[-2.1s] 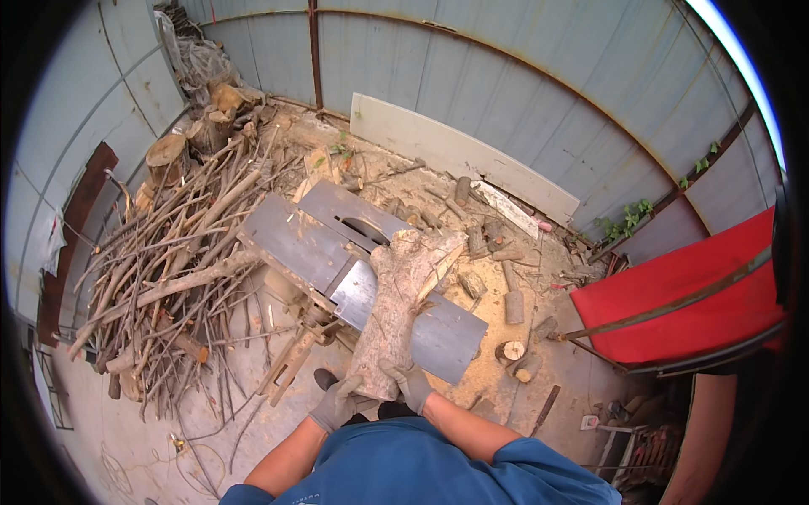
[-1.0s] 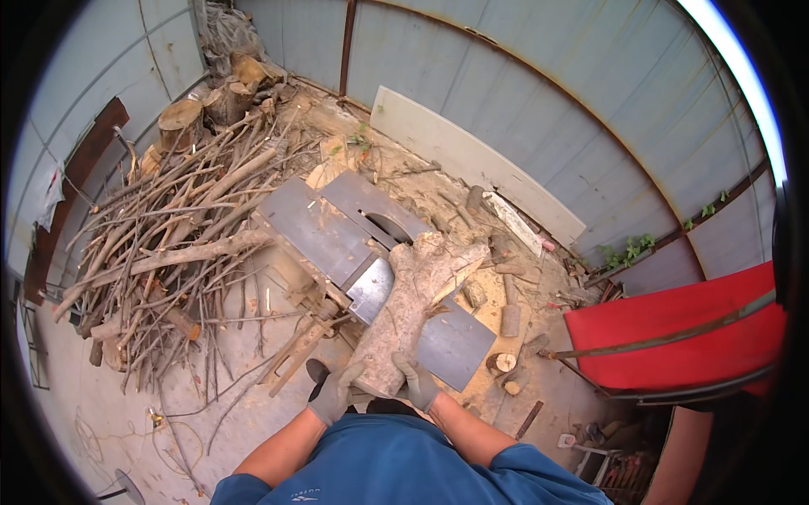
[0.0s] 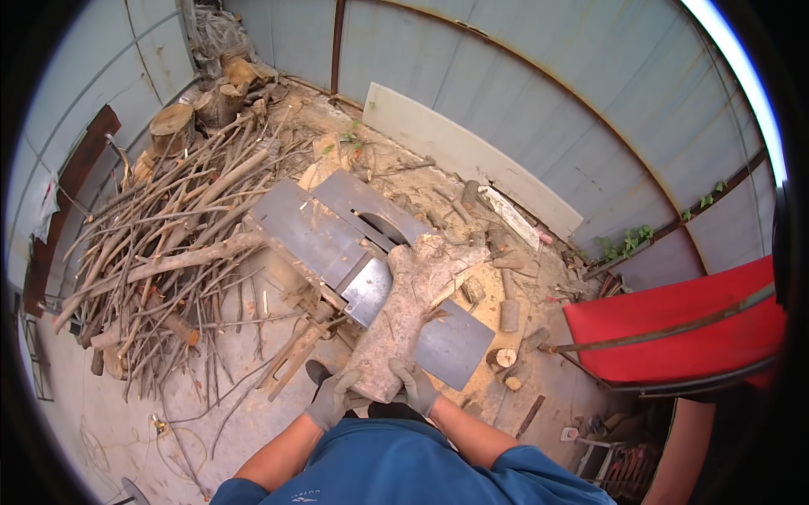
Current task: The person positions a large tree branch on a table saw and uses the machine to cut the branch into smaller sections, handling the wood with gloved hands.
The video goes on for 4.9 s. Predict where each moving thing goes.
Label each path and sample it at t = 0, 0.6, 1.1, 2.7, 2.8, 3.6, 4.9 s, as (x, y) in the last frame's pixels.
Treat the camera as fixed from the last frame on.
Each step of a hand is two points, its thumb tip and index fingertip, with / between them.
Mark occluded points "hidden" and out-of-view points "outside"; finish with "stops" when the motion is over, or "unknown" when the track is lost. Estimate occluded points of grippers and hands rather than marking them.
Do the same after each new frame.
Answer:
thick bark-covered log: (403, 314) (395, 306) (393, 302) (381, 294) (381, 294) (389, 300) (402, 320)
right hand: (393, 361)/(383, 357) (383, 355)/(378, 353) (375, 354)/(374, 359) (361, 340)/(360, 355) (361, 340)/(360, 353) (377, 350)/(383, 343) (402, 359)/(391, 357)

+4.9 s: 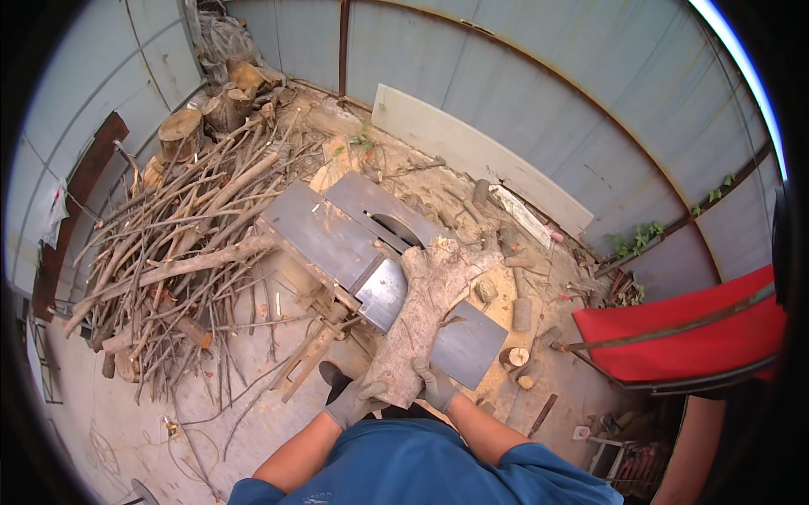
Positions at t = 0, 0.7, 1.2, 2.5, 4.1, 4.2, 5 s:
thick bark-covered log: (417, 321) (409, 310) (402, 304) (388, 290) (373, 279) (372, 279) (363, 285)
left hand: (383, 383)/(393, 370) (366, 368)/(378, 355) (361, 361)/(373, 349) (334, 340)/(354, 331) (320, 329)/(341, 324) (320, 329)/(340, 324) (314, 332)/(333, 321)
right hand: (417, 360)/(406, 358) (396, 351)/(391, 348) (394, 346)/(399, 340) (370, 332)/(372, 330) (357, 315)/(357, 330) (356, 316)/(356, 329) (349, 319)/(347, 323)

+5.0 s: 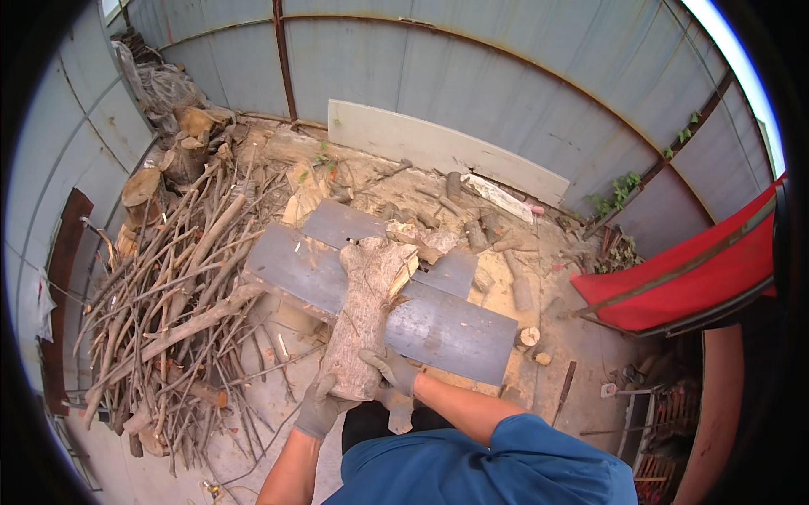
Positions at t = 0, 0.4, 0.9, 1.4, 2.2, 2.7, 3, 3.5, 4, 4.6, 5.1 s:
thick bark-covered log: (364, 316) (409, 363) (448, 378) (442, 376) (432, 375) (428, 376) (441, 380) (448, 305) (434, 303) (422, 294) (417, 292)
left hand: (330, 377)/(344, 358) (381, 433)/(379, 411) (417, 439)/(415, 420) (399, 428)/(411, 418) (384, 425)/(395, 416) (382, 441)/(387, 427) (406, 454)/(403, 436) (418, 365)/(411, 359) (435, 356)/(402, 361) (422, 359)/(384, 360) (417, 352)/(378, 354)
right hand: (360, 352)/(358, 354) (406, 410)/(403, 402) (442, 416)/(436, 405) (461, 424)/(452, 415) (518, 420)/(515, 415) (481, 339)/(486, 324) (483, 340)/(480, 325) (484, 261)/(483, 250) (475, 257)/(471, 243) (464, 249)/(464, 237) (464, 244)/(461, 236)

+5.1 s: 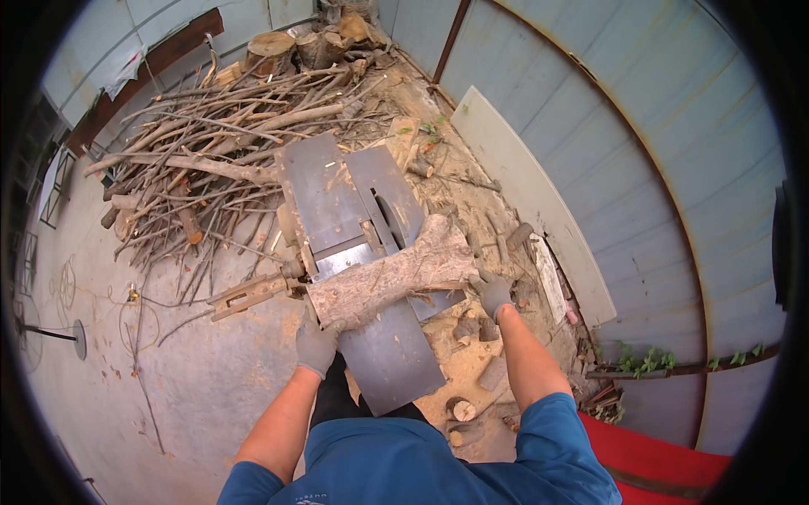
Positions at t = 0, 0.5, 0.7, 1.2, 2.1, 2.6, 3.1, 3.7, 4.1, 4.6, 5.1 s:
thick bark-covered log: (389, 278) (385, 269) (383, 265) (382, 257) (377, 247) (377, 241) (374, 237) (391, 279) (407, 309) (410, 323) (404, 303)
left hand: (341, 322)/(311, 293) (343, 313)/(310, 285) (340, 315)/(313, 293) (334, 303)/(308, 288) (326, 290)/(302, 269) (324, 284)/(292, 263) (326, 279)/(300, 261) (346, 327)/(321, 310) (359, 353)/(332, 335) (350, 336)/(335, 333) (352, 334)/(326, 325)
right hand: (469, 277)/(475, 269) (467, 266)/(473, 260) (463, 262)/(468, 256) (459, 254)/(464, 250) (452, 248)/(458, 241) (452, 238)/(459, 235) (452, 236)/(458, 233) (470, 275)/(474, 269) (481, 304)/(491, 298) (470, 284)/(488, 257) (469, 294)/(495, 278)

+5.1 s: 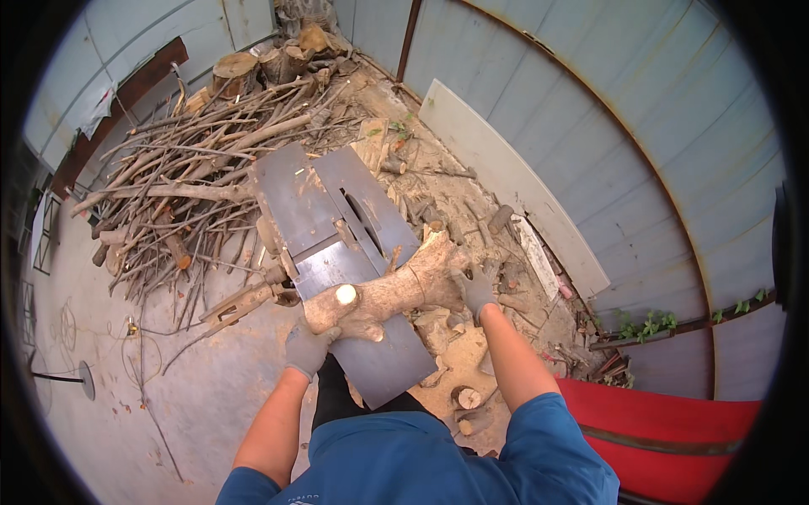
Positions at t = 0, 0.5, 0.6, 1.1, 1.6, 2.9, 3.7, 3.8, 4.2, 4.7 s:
thick bark-covered log: (383, 294) (379, 283) (376, 281) (378, 275) (372, 271) (364, 255) (358, 246) (356, 244) (352, 241) (352, 238)
left hand: (337, 331)/(311, 326) (327, 326)/(301, 322) (326, 327)/(297, 314) (326, 332)/(289, 294) (317, 325)/(287, 290) (311, 307)/(278, 268) (306, 295)/(275, 262) (305, 294)/(274, 262) (299, 288)/(273, 258) (299, 285)/(273, 255)
right hand: (447, 277)/(471, 258) (442, 287)/(467, 265) (441, 289)/(467, 266) (436, 277)/(456, 253) (439, 274)/(457, 254) (430, 257)/(450, 239) (425, 248)/(446, 225) (424, 247)/(445, 224) (420, 242)/(439, 219) (417, 238)/(437, 218)

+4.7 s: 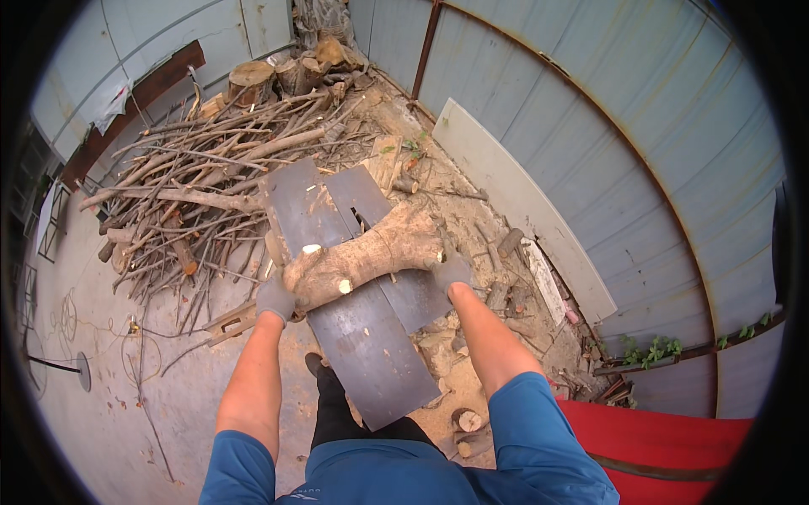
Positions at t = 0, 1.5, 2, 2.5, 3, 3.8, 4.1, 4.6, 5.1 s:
thick bark-covered log: (360, 258) (391, 310) (377, 343) (375, 344) (385, 356) (402, 308) (397, 296) (392, 287) (388, 281)
left hand: (305, 302)/(280, 270) (352, 370)/(329, 329) (356, 386)/(336, 342) (349, 381)/(331, 329) (355, 380)/(330, 341) (373, 344)/(352, 325) (367, 332)/(344, 314) (359, 327)/(343, 306) (356, 320)/(341, 306)
right hand: (427, 261)/(448, 241) (445, 295)/(465, 278) (472, 354)/(454, 352) (499, 393)/(493, 393) (434, 361)/(446, 351) (448, 293)/(452, 280) (444, 282)/(451, 272) (439, 274)/(445, 265) (435, 269)/(443, 260)

